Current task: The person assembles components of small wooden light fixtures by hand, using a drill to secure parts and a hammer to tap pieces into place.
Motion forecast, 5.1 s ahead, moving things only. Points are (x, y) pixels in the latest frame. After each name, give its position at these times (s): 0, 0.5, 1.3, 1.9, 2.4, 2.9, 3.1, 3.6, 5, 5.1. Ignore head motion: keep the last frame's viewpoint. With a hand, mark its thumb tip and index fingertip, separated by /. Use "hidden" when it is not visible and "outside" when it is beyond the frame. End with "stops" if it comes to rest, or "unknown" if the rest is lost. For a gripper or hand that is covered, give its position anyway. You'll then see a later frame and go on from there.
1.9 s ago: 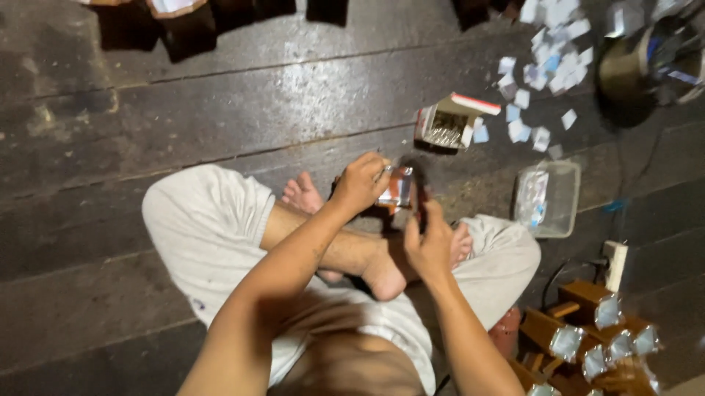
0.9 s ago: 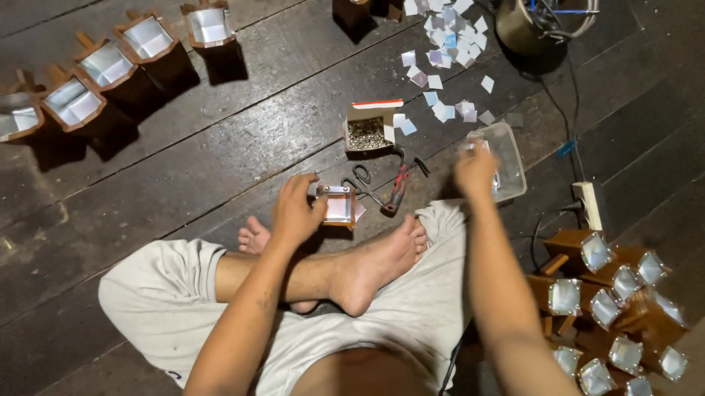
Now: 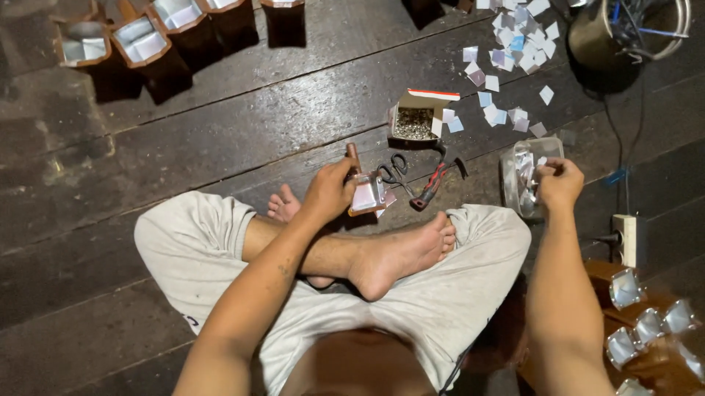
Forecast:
small metal strip: (542, 163) (355, 178) (357, 174) (357, 175) (359, 173) (360, 175) (361, 175) (363, 175) (371, 174) (373, 174)
left hand: (353, 182)/(359, 168) (348, 185)/(348, 165) (353, 186)/(352, 163) (353, 179)/(357, 173) (354, 178)/(358, 163) (357, 179)/(358, 161) (357, 179)/(359, 164) (358, 178)/(360, 167) (365, 178)/(366, 170) (367, 179)/(368, 170)
right hand: (545, 167)/(545, 162) (366, 191)/(363, 178) (382, 179)/(380, 175) (371, 181)/(363, 179) (370, 177)/(368, 173) (371, 178)/(375, 172) (373, 179)/(375, 169) (377, 175)/(374, 163) (539, 304)/(547, 310) (525, 331)/(543, 338)

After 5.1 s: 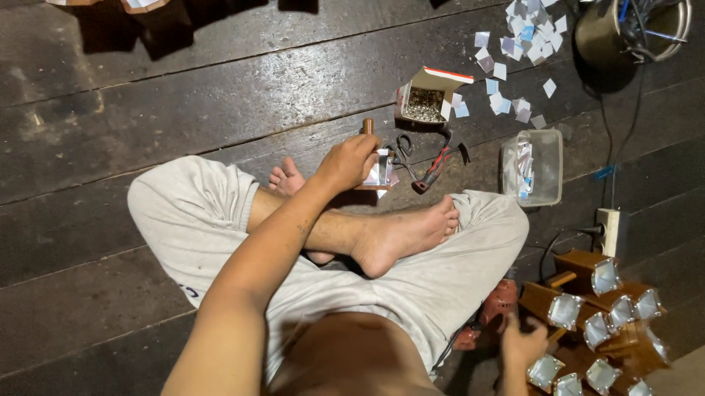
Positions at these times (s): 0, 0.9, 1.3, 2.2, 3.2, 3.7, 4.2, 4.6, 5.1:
red electric drill: (497, 308) (583, 285) (414, 154) (364, 130) (380, 145) (380, 150) (390, 153) (429, 165) (550, 324)
right hand: (512, 313)/(528, 320) (603, 329)/(667, 313) (528, 226)/(572, 168) (481, 201)/(506, 138) (461, 201)/(497, 145) (451, 211)/(480, 158) (447, 209)/(477, 154) (476, 226)/(511, 163) (556, 362)/(549, 341)

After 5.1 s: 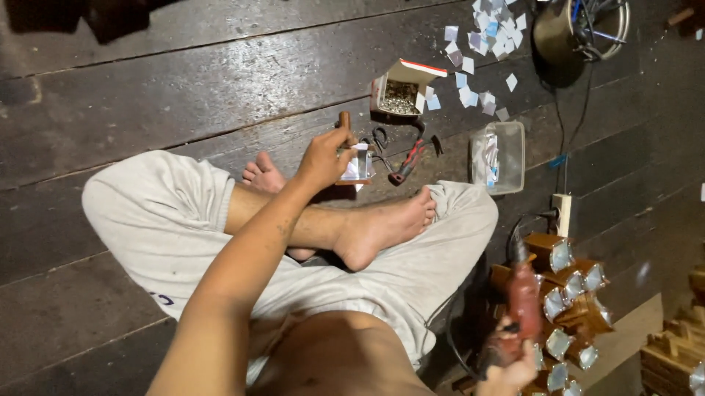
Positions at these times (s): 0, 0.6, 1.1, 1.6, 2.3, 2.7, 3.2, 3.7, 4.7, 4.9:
red and black claw hammer: (412, 155) (412, 155) (412, 155) (412, 155) hidden hidden (422, 147) (430, 168) (386, 171) (384, 170)
red electric drill: (522, 305) (447, 309) stops
left hand: (355, 152)/(353, 149) (353, 155)/(345, 155) (354, 153)/(343, 158) (353, 151)/(342, 157) (352, 149)/(338, 155) (353, 148)/(336, 155) (356, 151)/(338, 160) (354, 150)/(335, 160) (354, 149)/(337, 159) (353, 151)/(349, 155)
right hand: (526, 338)/(520, 319) (494, 300)/(506, 300) (390, 107)/(397, 95) (395, 100)/(404, 97) (366, 144)/(369, 143) (354, 146)/(363, 137) (415, 150)/(419, 156) (413, 192)/(434, 163) (386, 190)/(390, 164) (382, 194)/(385, 167)

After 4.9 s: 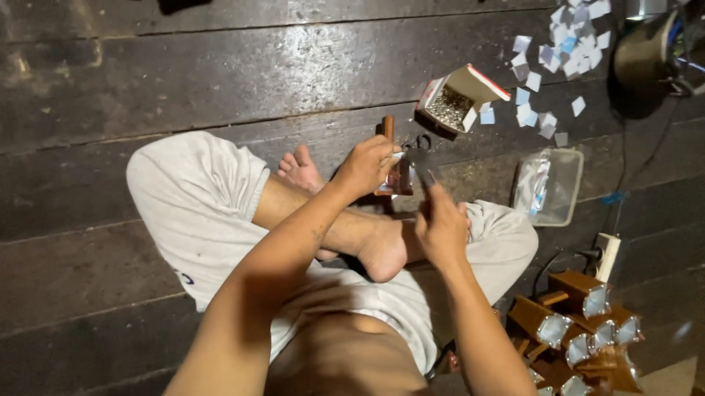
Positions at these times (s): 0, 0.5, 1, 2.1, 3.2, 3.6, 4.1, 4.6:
red and black claw hammer: (425, 185) (421, 175) (470, 167) (444, 183) stops
red electric drill: (449, 361) (449, 361) (449, 361) (528, 355) (452, 183) (453, 182) (450, 182) (447, 185)
left hand: (396, 160)/(392, 163) (394, 157)/(389, 164) (408, 164)/(401, 155) (388, 156)/(398, 144) (390, 159)/(389, 144) stops
right hand: (419, 208)/(427, 181) (422, 215)/(428, 183) (468, 163)/(479, 159) (517, 373)/(525, 352) (505, 235)/(545, 176) (503, 236)/(543, 176) (500, 235)/(538, 172) (501, 234)/(539, 171)

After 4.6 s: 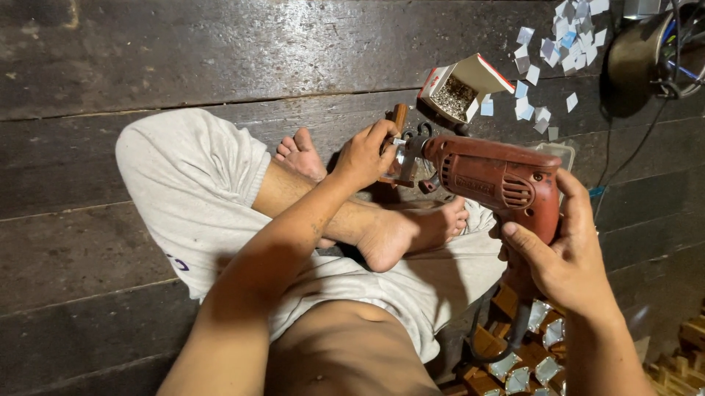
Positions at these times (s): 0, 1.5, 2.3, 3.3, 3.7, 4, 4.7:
red electric drill: (500, 185) (611, 251) (483, 314) (521, 326) (551, 335) stops
cardboard box of nails: (458, 92) (458, 92) (471, 82) (477, 91) (481, 96) (480, 96) (486, 93)
small metal strip: (399, 142) (422, 161) hidden (510, 187) stops
left hand: (395, 148)/(394, 136) (390, 149)/(392, 136) (451, 99)/(451, 105) (469, 92)/(482, 89) (466, 98)/(478, 97) (456, 102)/(479, 94) (460, 110)/(485, 91)
right hand: (512, 229)/(553, 168) (577, 265)/(639, 218) (468, 335)/(458, 315) (527, 274)/(542, 274) (482, 206)/(495, 200) (472, 183)/(486, 170) (483, 112)/(486, 95)

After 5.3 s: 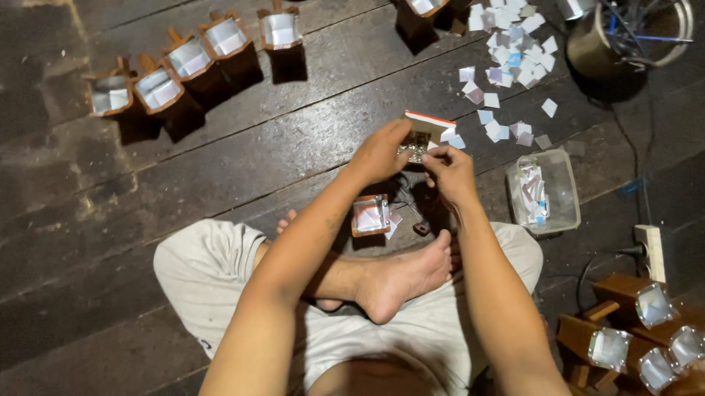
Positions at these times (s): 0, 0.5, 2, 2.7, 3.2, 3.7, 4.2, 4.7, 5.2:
red and black claw hammer: (424, 223) (424, 223) (437, 198) (429, 203) (390, 202) (388, 203) (389, 202) (475, 185) (451, 195)
wooden fixture with metal lining: (371, 215) (373, 213) (381, 195) (379, 197) (375, 198) (376, 198) (376, 200) (373, 198) (361, 196)
left hand: (408, 155)/(412, 133) (362, 204)/(363, 194) (371, 187)/(370, 180) (371, 192)/(368, 184) (369, 187)/(367, 180) (369, 185)/(369, 178) (370, 188)/(368, 182) (367, 186)/(371, 177) (352, 187)/(356, 177)
right hand: (423, 158)/(428, 155) (421, 138)/(425, 134) (425, 176)/(443, 177) (408, 219)/(433, 190) (385, 221)/(395, 196) (383, 220)/(392, 200) (384, 222)/(393, 196) (462, 191)/(489, 168) (485, 179)/(494, 167)

